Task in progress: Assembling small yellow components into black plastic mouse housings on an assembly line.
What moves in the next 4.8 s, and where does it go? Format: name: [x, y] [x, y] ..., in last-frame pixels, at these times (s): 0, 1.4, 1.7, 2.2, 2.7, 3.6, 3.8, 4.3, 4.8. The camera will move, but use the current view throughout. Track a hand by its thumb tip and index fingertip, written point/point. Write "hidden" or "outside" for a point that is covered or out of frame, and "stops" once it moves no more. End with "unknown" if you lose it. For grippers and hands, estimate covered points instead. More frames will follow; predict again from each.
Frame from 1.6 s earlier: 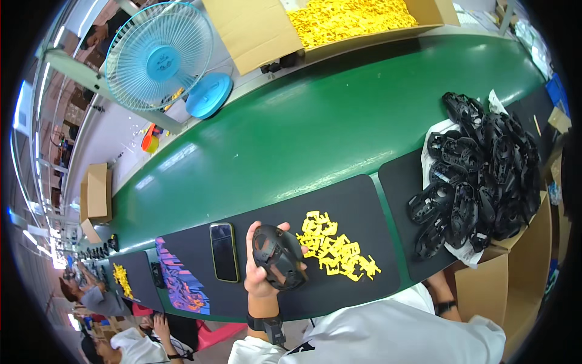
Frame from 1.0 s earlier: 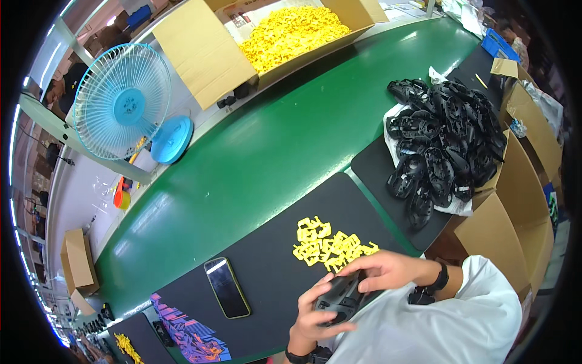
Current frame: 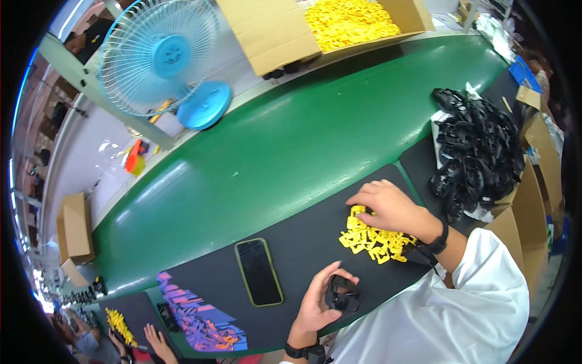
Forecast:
black mouse housing: [342, 294] [452, 225] [436, 213] [440, 190] [309, 155] [348, 140] stops
black mouse housing: hidden hidden hidden hidden hidden [364, 260] [370, 253] [395, 226] [399, 219]
small yellow plastic clip: [358, 211] [484, 221] [470, 210] [445, 191] [293, 140] [338, 129] stops
small yellow plastic clip: hidden hidden hidden hidden hidden hidden [410, 224] [420, 223] [395, 172]
left hand: [344, 311]/[338, 263] [430, 261]/[392, 220] [415, 250]/[382, 210] [405, 236]/[381, 191] [296, 145]/[284, 138] [357, 285]/[341, 240] [367, 275]/[349, 235] [403, 248]/[366, 212] [403, 243]/[367, 209]
right hand: [361, 215]/[354, 205] [441, 255]/[443, 246] [426, 251]/[422, 243] [415, 253]/[413, 226] [449, 172]/[444, 163] [397, 241]/[398, 229] [402, 240]/[402, 227] [412, 245]/[408, 230] [412, 250]/[405, 237]

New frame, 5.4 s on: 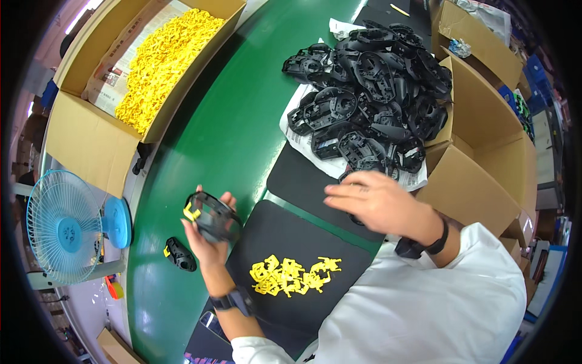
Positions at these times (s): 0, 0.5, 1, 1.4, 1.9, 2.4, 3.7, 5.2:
black mouse housing: [213, 217] [186, 219] stops
black mouse housing: [330, 217] [295, 239] [271, 292] [267, 292] [274, 281] [270, 277] [272, 273] [190, 246]
black mouse housing: hidden [368, 159] [368, 159] [368, 159] [368, 159] [368, 159] [368, 159] [290, 298]
small yellow plastic clip: [191, 212] [171, 219] stops
small yellow plastic clip: hidden hidden hidden [296, 260] [280, 270] [270, 287] [277, 275] [179, 246]
left hand: [182, 219]/[200, 188] [225, 271]/[255, 236] [265, 312]/[262, 280] [256, 309]/[259, 283] [283, 295]/[253, 260] [298, 291]/[256, 268] [300, 285]/[248, 277] [288, 318]/[265, 274]
right hand: [355, 210]/[333, 200] [317, 240]/[308, 245] [339, 262]/[330, 262] [322, 251]/[309, 249] [307, 257]/[288, 251] [300, 284]/[282, 282] [316, 283]/[287, 293] [323, 240]/[333, 226]

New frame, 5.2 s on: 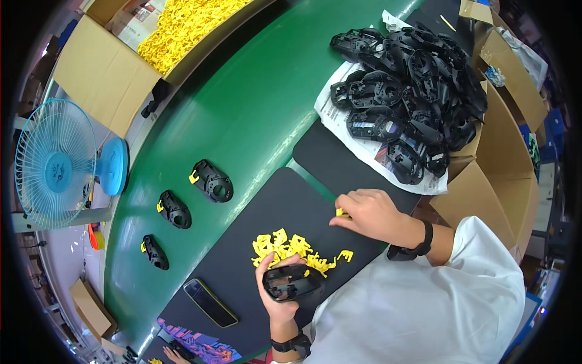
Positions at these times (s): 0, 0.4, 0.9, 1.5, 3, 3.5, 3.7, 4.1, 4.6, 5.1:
black mouse housing: [293, 283] [293, 265] [295, 258] [295, 256] [277, 229] [218, 155] stops
black mouse housing: hidden hidden hidden [372, 91] [372, 91] [370, 87] [369, 85] [253, 261] [264, 284] [278, 258]
small yellow plastic clip: [340, 212] [339, 203] [298, 271] hidden hidden [200, 151] stops
left hand: [290, 306]/[267, 253] [297, 291]/[278, 237] [319, 285]/[271, 226] [330, 272]/[271, 229] [309, 231]/[266, 196] [190, 151]/[181, 142] [208, 177]/[196, 160] [239, 285]/[228, 232] [235, 305]/[242, 256] [294, 283]/[255, 231]
right hand: [336, 226]/[349, 214] [344, 208]/[341, 200] [323, 275]/[311, 272] [324, 270]/[307, 270] [338, 253]/[309, 243] [382, 86]/[374, 71] [382, 77]/[375, 72] [300, 282]/[292, 281] [295, 232]/[283, 230] [303, 276]/[287, 277]

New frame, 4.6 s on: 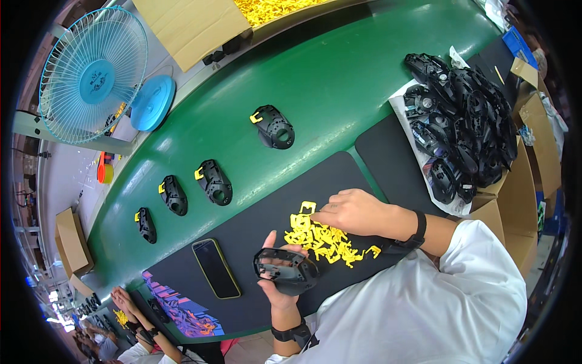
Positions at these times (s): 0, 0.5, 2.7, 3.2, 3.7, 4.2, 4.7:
black mouse housing: [286, 269] [319, 242] [297, 116] stops
black mouse housing: hidden hidden hidden [357, 291] [330, 277] [312, 243] [328, 225]
small yellow plastic clip: hidden [323, 264] [285, 102] stops
small yellow plastic clip: hidden hidden hidden hidden [315, 199] [346, 217] [347, 233]
left hand: [254, 285]/[271, 234] [338, 269]/[300, 209] [284, 173]/[280, 153] [357, 289]/[362, 256] [338, 274]/[330, 255] [265, 238]/[315, 222] [345, 246]/[318, 196]
right hand: [332, 223]/[321, 219] [348, 264]/[337, 259] [463, 126]/[468, 110] [382, 280]/[376, 284] [320, 201]/[319, 192] [354, 223]/[343, 209] [367, 237]/[362, 227]

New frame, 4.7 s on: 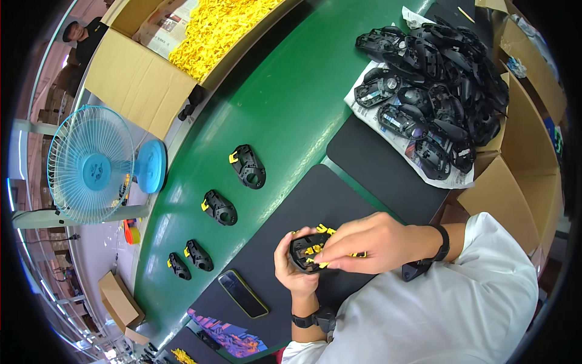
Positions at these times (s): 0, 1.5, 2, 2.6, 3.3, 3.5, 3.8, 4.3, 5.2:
black mouse housing: [310, 253] [295, 140] [264, 140] stops
black mouse housing: hidden hidden hidden [335, 283] [300, 246] [312, 237] [318, 231] [313, 213] [285, 124]
small yellow plastic clip: [319, 263] [284, 127] [249, 134] stops
small yellow plastic clip: hidden hidden hidden hidden [306, 246] [314, 243] [322, 237] [316, 218] [274, 108]
left hand: [317, 278]/[290, 231] [273, 129]/[281, 113] [237, 136]/[231, 126] [315, 275]/[351, 254] [322, 261]/[287, 232] [336, 253]/[298, 228] [342, 249]/[301, 227] [337, 238]/[290, 224] [268, 116]/[264, 109]
right hand: [333, 268]/[320, 264] [401, 150]/[389, 125] [422, 62]/[427, 41] [363, 285]/[349, 289] [330, 249]/[321, 242] [336, 253]/[328, 246] [342, 247]/[331, 240] [349, 243]/[325, 239] [397, 101]/[390, 91]

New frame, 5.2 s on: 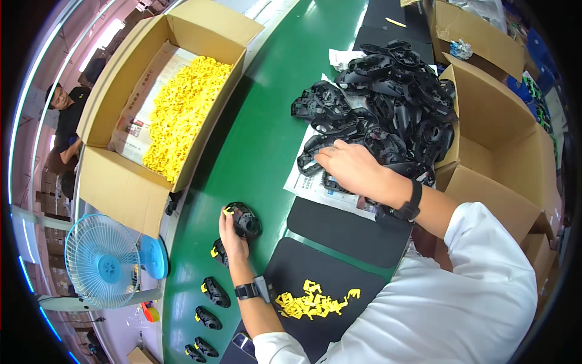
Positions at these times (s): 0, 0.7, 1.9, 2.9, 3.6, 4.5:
black mouse housing: [243, 220] [224, 247] stops
black mouse housing: hidden hidden [344, 264] [312, 298] [302, 285] [244, 217]
small yellow plastic clip: [228, 211] [213, 243] stops
small yellow plastic clip: hidden hidden hidden [320, 282] [305, 290] [227, 215]
left hand: [228, 215]/[225, 206] [249, 297]/[242, 285] [308, 308]/[314, 279] [327, 310]/[298, 282] [330, 290]/[292, 267] [231, 214]/[235, 202]
right hand: [335, 168]/[326, 161] [331, 121]/[324, 112] [332, 231]/[317, 232] [324, 285]/[316, 281] [329, 292]/[308, 294] [396, 145]/[393, 131]

